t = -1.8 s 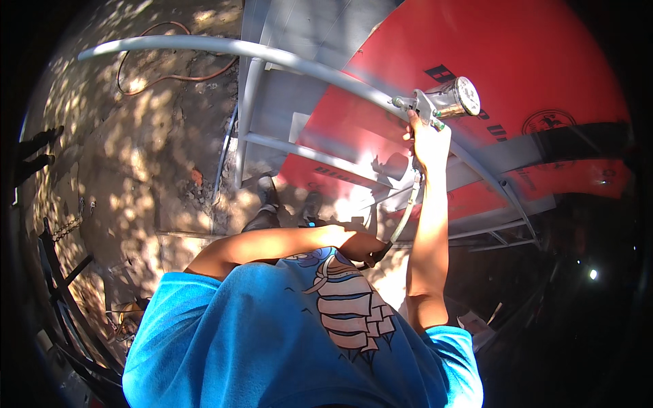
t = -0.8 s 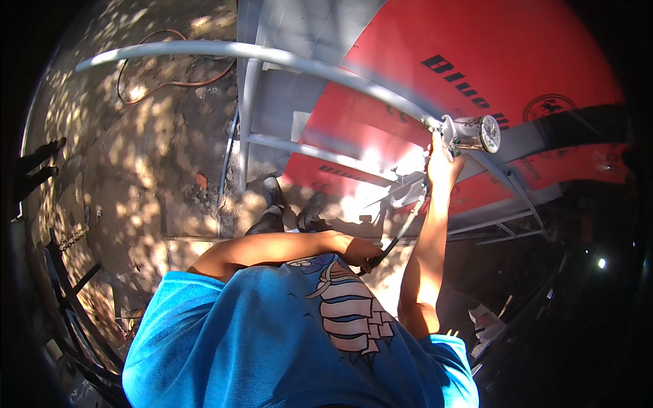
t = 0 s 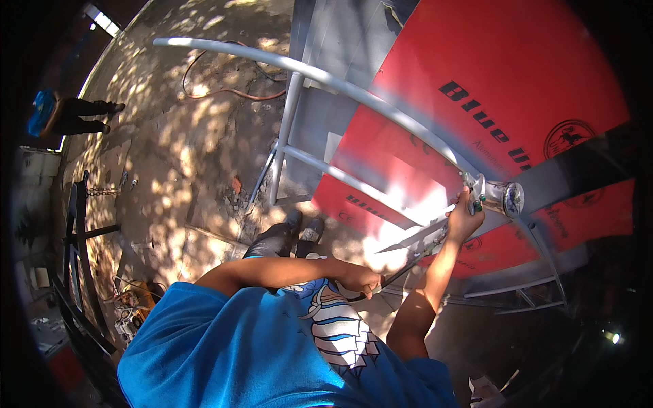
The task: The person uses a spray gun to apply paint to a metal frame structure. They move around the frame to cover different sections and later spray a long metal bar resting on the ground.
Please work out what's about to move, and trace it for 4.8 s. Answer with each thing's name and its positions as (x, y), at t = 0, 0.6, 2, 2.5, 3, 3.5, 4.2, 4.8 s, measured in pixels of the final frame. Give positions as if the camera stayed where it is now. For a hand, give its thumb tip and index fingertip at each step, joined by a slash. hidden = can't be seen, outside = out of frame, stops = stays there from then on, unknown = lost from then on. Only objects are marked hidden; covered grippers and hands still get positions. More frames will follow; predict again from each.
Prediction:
metal spray gun with paint cup: (488, 196) (458, 142) (391, 82) (386, 74) (406, 83) (311, 36) (392, 75) (290, 34)
black air hose: (396, 275) (398, 263) (355, 231) (327, 216) (319, 222) (301, 184) (303, 197) (279, 179)
left hand: (371, 299)/(365, 290) (374, 290)/(374, 282) (316, 265)/(324, 258) (278, 244)/(289, 239) (271, 241)/(285, 236) (250, 220)/(259, 215) (257, 218)/(269, 213) (233, 208)/(249, 204)
right hand: (465, 186)/(461, 191) (433, 143)/(432, 150) (367, 91)/(369, 102) (362, 83)/(362, 97) (379, 92)/(380, 107) (289, 51)/(294, 63) (364, 85)/(368, 97) (268, 51)/(272, 61)

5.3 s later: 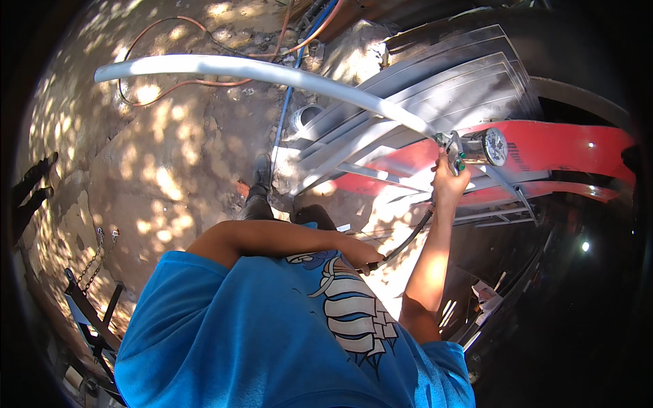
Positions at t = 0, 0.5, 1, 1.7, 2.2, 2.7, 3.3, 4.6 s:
metal spray gun with paint cup: (468, 149) (432, 144) (420, 142) (431, 214) (416, 186) (409, 181) (400, 174) (423, 142)
black air hose: (404, 245) (376, 241) (348, 228) (317, 249) hidden hidden (258, 241) (277, 222)
left hand: (367, 279)/(373, 266) (351, 279)/(350, 269) (326, 258)/(325, 251) unknown
right hand: (442, 146)/(439, 158) (401, 147)/(398, 158) (384, 142)/(379, 151) (402, 198)/(399, 192) (362, 181)/(366, 176) unknown

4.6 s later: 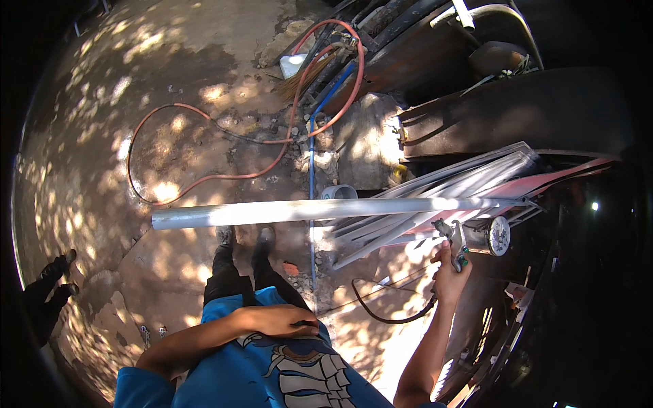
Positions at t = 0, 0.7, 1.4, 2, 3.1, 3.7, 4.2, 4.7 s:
metal spray gun with paint cup: (472, 237) (408, 249) (480, 229) (394, 234) (326, 255) (414, 261) (270, 265) (320, 271)
black air hose: (383, 319) (344, 329) (389, 308) (327, 325) (275, 338) (301, 341) (217, 352) (223, 349)
left hand: (316, 334)/(318, 329) (216, 283)/(217, 280) (198, 281)/(200, 283) (192, 287)/(194, 288) (175, 273)/(178, 275) (169, 277)/(172, 279) (150, 272)/(154, 275) (135, 250)/(140, 252)
right hand: (445, 243)/(442, 250) (376, 267)/(374, 271) (454, 232)/(450, 239) (358, 258)/(360, 261) (285, 280)/(296, 281) (374, 261)/(372, 267) (232, 287)/(238, 288) (276, 276)/(280, 283)

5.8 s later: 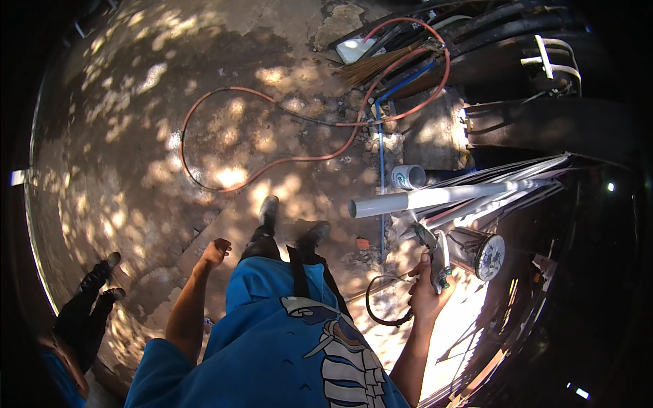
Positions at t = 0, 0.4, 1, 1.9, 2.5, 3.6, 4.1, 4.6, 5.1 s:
metal spray gun with paint cup: (459, 253) (483, 282) (430, 285) (441, 277) (433, 282) (442, 300) (438, 314) (508, 269) (497, 235)
black air hose: (375, 318) (383, 307) (367, 322) (452, 325) (448, 327) (451, 323) (464, 315) (473, 303) (502, 278)
left hand: (226, 244)/(230, 244) (225, 239)/(228, 240) (240, 226)/(240, 227) (271, 270)/(268, 269) (275, 272)/(272, 270) (312, 248)/(307, 245) (339, 243)/(332, 240) (355, 238)/(349, 237) (354, 232)/(348, 235)
right hand: (425, 257)/(421, 262) (457, 268)/(451, 269) (408, 285)/(405, 281) (418, 279)/(418, 274) (413, 282)/(414, 276) (431, 295)/(430, 288) (428, 309)/(423, 306) (494, 268)/(486, 267) (480, 241)/(478, 241)

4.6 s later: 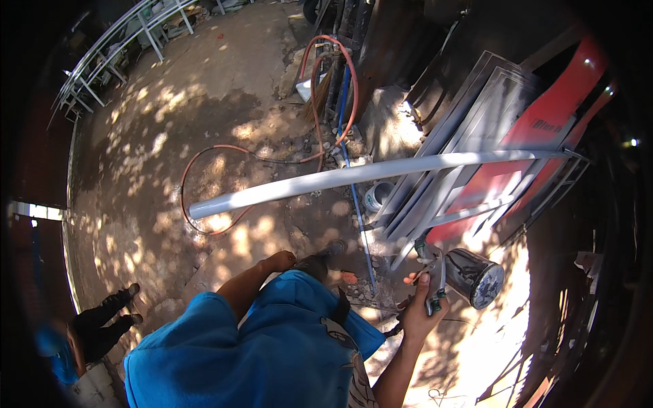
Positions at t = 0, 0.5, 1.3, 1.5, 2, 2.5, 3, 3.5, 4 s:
metal spray gun with paint cup: (459, 275) (408, 222) (466, 265) (471, 277) (361, 225) (378, 238) (350, 267) (347, 257) (361, 262)
black air hose: (390, 333) (430, 290) (399, 294) (399, 303) (422, 288) (309, 292) (284, 311) (275, 328) (279, 307)
left hand: (295, 263)/(294, 264) (295, 257)/(293, 262) (303, 257)/(299, 259) (310, 250)/(308, 253) (282, 261)/(282, 261) (272, 259)/(272, 262) (230, 260)/(229, 262) (200, 270)/(202, 269) (184, 262)/(188, 261)
right hand: (424, 276)/(415, 277) (369, 235)/(372, 237) (444, 254)/(438, 252) (450, 265)/(442, 264) (323, 238)/(330, 233) (341, 236)/(345, 237) (309, 265)/(313, 266) (308, 257)/(312, 257) (325, 260)/(325, 266)

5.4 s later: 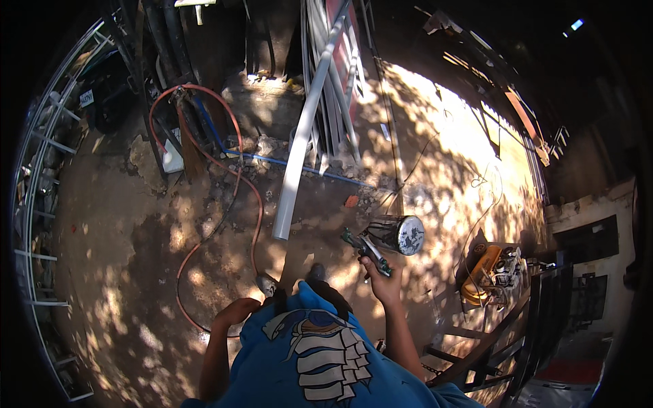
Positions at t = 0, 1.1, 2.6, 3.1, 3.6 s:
metal spray gun with paint cup: (385, 240) (380, 241) (392, 225) (370, 228) (371, 237)
black air hose: (404, 182) (423, 254) stops
left hand: (259, 305)/(260, 306) (403, 239)/(411, 233) (416, 225)/(426, 214) (411, 201)/(407, 178) (396, 226)/(385, 217)

